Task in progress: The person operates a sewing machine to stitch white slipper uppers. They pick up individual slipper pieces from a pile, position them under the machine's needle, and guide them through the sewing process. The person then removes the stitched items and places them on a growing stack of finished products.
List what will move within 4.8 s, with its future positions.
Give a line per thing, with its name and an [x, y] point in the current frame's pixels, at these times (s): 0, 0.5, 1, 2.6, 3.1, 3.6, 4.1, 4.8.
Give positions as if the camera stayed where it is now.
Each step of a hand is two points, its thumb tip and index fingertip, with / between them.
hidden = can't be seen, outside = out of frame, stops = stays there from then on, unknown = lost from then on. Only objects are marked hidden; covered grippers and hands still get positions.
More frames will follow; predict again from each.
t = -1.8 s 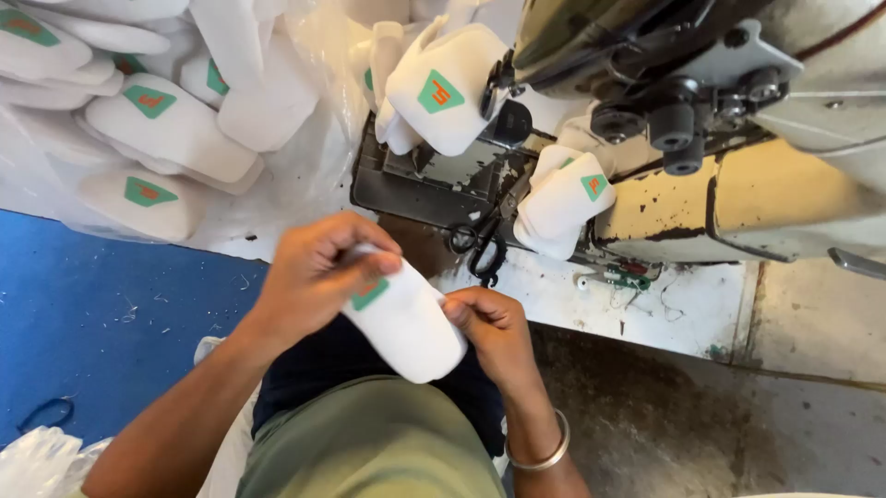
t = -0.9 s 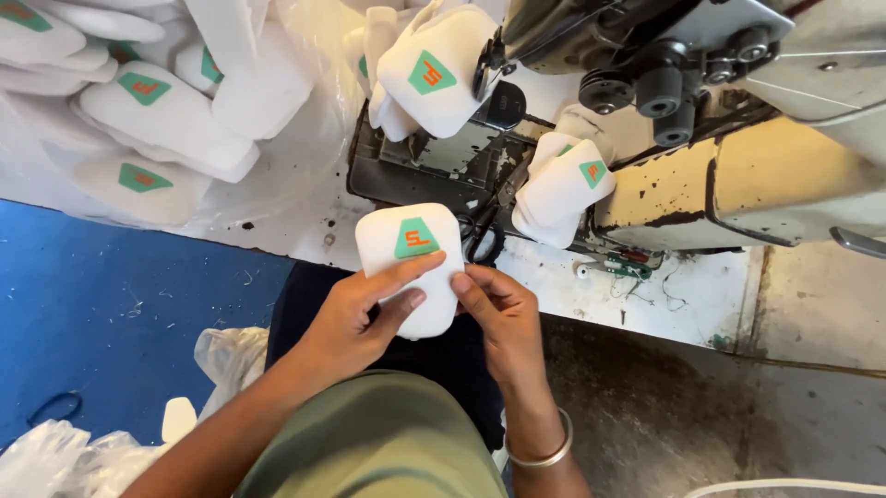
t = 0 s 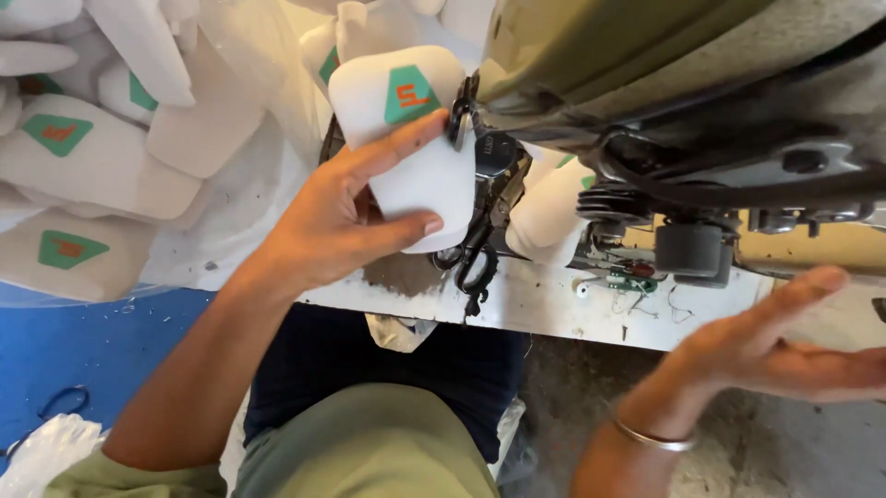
white slipper upper with green logo: [411, 145] [407, 134] [397, 87] [395, 120] stops
white slipper upper with green logo: [94, 156] [94, 156] [94, 156] [94, 156] [93, 195] [255, 302] [409, 285] [420, 157]
left hand: [434, 227]/[440, 120] [405, 218]/[435, 106] [425, 160]/[429, 50] [127, 201]/[50, 170] [108, 221]/outside [207, 330]/[84, 247] [435, 361]/[442, 307] [452, 231]/[444, 122]
right hand: [839, 279]/outside [520, 226]/[540, 226] [469, 172]/[497, 201] unknown

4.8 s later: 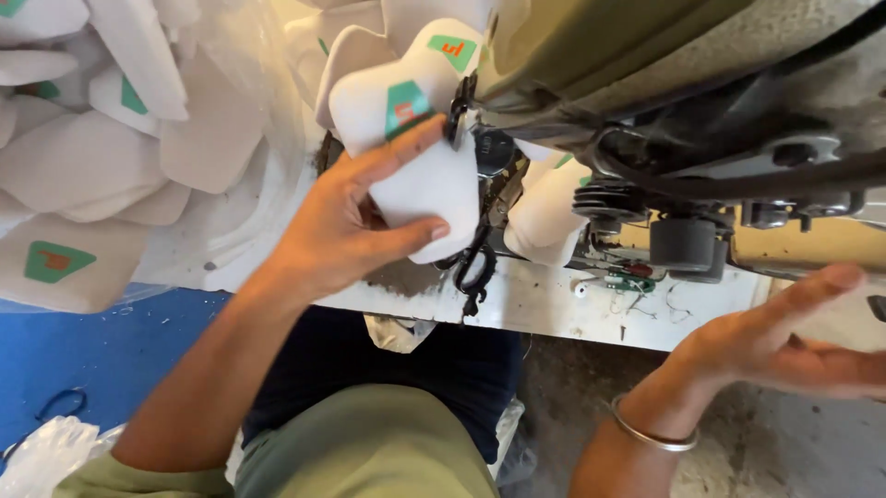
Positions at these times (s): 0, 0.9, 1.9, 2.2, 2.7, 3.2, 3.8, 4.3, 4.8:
white slipper upper with green logo: [413, 155] [431, 91] [402, 159] [405, 127] [417, 105] [417, 105] [417, 105] [417, 105] hidden
white slipper upper with green logo: [215, 131] [215, 131] [215, 131] [215, 131] [215, 131] [277, 246] [394, 300] [419, 214] [417, 161]
left hand: [442, 231]/[435, 120] [431, 155]/[473, 54] [426, 231]/[418, 186] [433, 195]/[424, 137] [273, 165]/[239, 124] [275, 313]/[277, 298] [393, 346]/[418, 316] [467, 297]/[464, 213] [428, 233]/[447, 128]

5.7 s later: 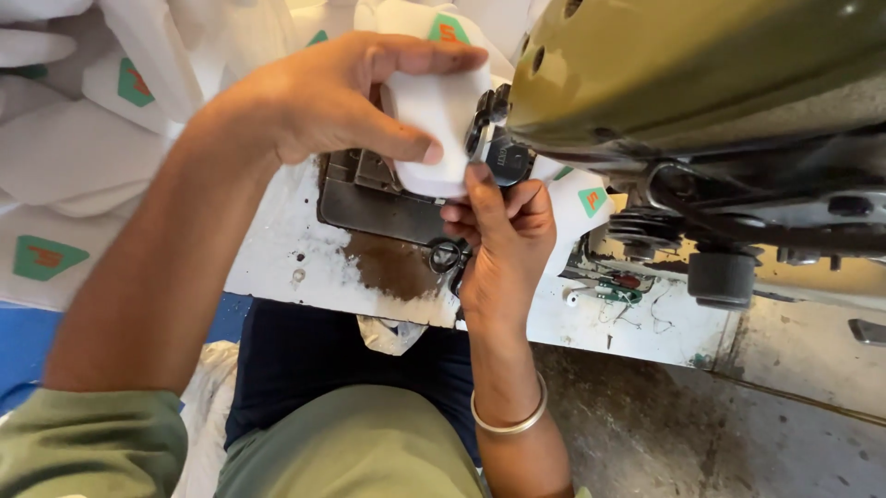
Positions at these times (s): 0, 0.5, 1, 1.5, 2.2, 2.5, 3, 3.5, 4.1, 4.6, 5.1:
white slipper upper with green logo: [436, 104] [391, 128] [412, 161] [440, 149] [425, 117] stops
white slipper upper with green logo: hidden hidden hidden hidden [347, 300] [373, 329] [376, 366] [358, 354] [383, 359] [398, 382] [409, 416]
left hand: [427, 164]/[481, 76] [374, 173]/[357, 138] [448, 227]/[440, 173] [424, 172]/[429, 133] [310, 350]/[291, 280] [327, 370]/[328, 306] [364, 400]/[382, 340] [352, 374]/[363, 334] [369, 392]/[380, 363] [396, 421]/[411, 398] [407, 429]/[425, 423]
right hand: [484, 177]/[508, 211] [484, 182]/[510, 215] [530, 219]/[565, 219] [765, 317]/[808, 341] [390, 320]/[378, 302] [412, 341]/[400, 321] [408, 437]/[420, 398] [382, 425]/[373, 411] [425, 393]/[429, 355] [429, 421]/[435, 396] [450, 468]/[448, 427]

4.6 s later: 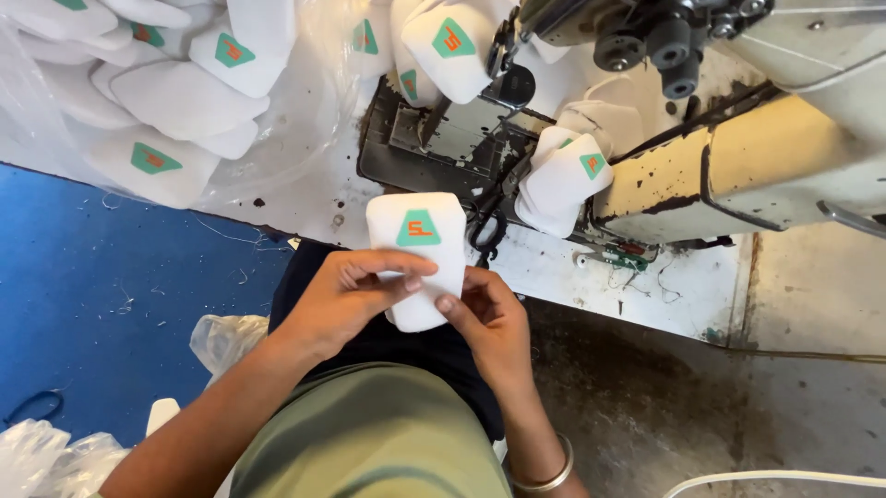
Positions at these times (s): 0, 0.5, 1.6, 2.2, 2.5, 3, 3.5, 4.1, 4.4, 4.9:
white slipper upper with green logo: [418, 259] [424, 284] [443, 125] [436, 100] [455, 76] [421, 35] [429, 109] [450, 69] [459, 71] [442, 47]
white slipper upper with green logo: [238, 55] [238, 55] [238, 55] [238, 55] [238, 55] [238, 55] [238, 55] [238, 55] [238, 55] [189, 40]
left hand: [415, 286]/[428, 272] [423, 308]/[440, 297] [490, 155]/[468, 70] [454, 135]/[467, 49] [454, 95]/[487, 17] [468, 69]/outside [435, 136]/[430, 106] [469, 75]/[470, 47] [422, 83]/[428, 49] [209, 62]/outside
right hand: [443, 300]/[448, 280] [461, 324]/[460, 299] [494, 107]/[524, 116] [746, 204]/[781, 218] [494, 115]/[504, 132] [490, 84]/[512, 114] [494, 90]/[515, 118] [789, 175]/[823, 195] [755, 226]/[790, 239] [435, 197]/[457, 184]

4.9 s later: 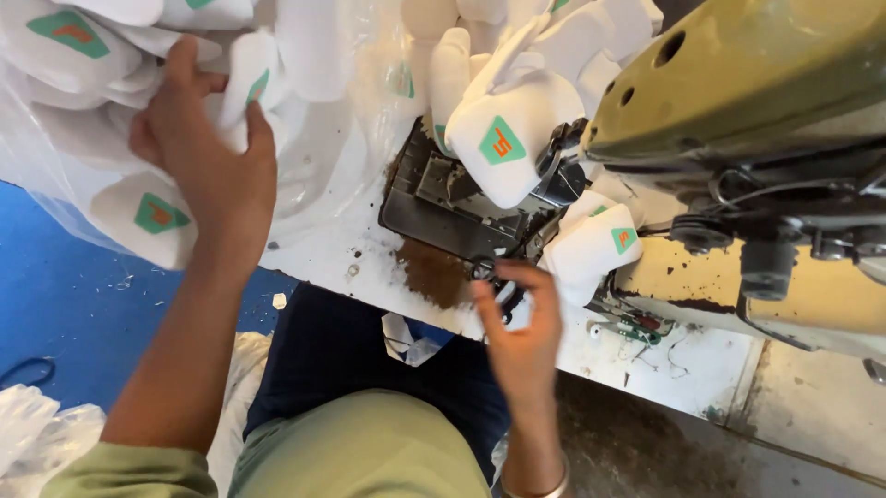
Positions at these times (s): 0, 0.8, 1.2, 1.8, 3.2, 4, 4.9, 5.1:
white slipper upper with green logo: [249, 86] [455, 286] [512, 235] [518, 163] [493, 136] [507, 158] [512, 142] [512, 142]
left hand: [270, 120]/[200, 53] [471, 326]/[491, 289] [544, 301]/[560, 228] [519, 230]/[546, 147] [485, 144]/[474, 103] [531, 203]/[535, 157] [273, 11]/outside [289, 59]/[271, 29]
right hand: [483, 286]/[507, 274] [504, 312]/[500, 289] [558, 244]/[557, 223] [829, 343]/[878, 375] [564, 188]/[583, 219] [826, 326]/[853, 360] [486, 297]/[501, 287] [434, 322]/[448, 304]

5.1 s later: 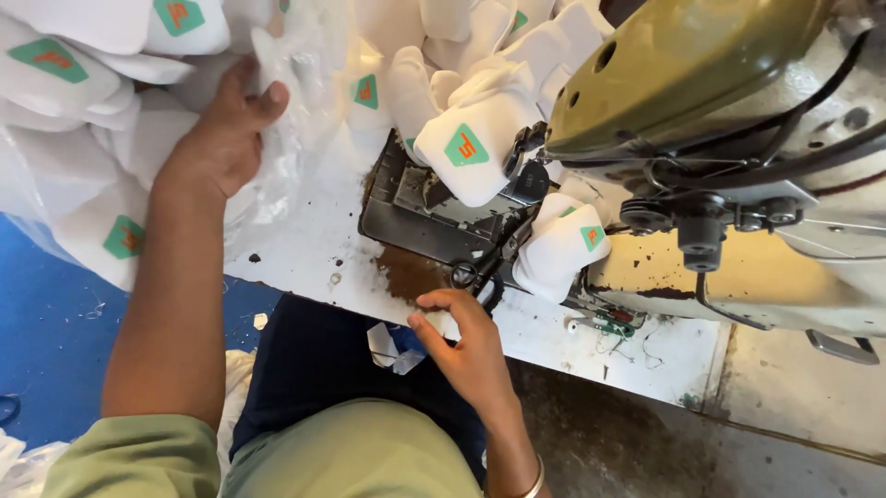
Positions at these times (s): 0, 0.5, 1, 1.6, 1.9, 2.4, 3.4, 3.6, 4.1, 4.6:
white slipper upper with green logo: hidden [271, 129] [443, 306] [487, 180] [489, 165] [501, 154] [465, 159] [471, 182] [481, 161] [476, 159]
white slipper upper with green logo: hidden hidden [231, 147] [231, 147] [231, 147] [231, 147] [231, 147] [231, 147] [231, 147] [253, 161]
left hand: [268, 81]/[250, 55] [272, 131]/[258, 100] [434, 324]/[437, 277] [509, 247]/[513, 164] [490, 237]/[507, 158] [495, 212]/[531, 137] [470, 184]/[454, 141] [480, 244]/[481, 207] [499, 194]/[502, 153] [277, 167]/[249, 120]
right hand: [415, 317]/[427, 301] [407, 347]/[413, 326] [468, 323]/[461, 302] [534, 215]/[547, 216] [762, 319]/[816, 348] [527, 226]/[536, 236] [530, 189]/[548, 217] [525, 199]/[542, 220] [767, 310]/[789, 330] [751, 338]/[787, 349]

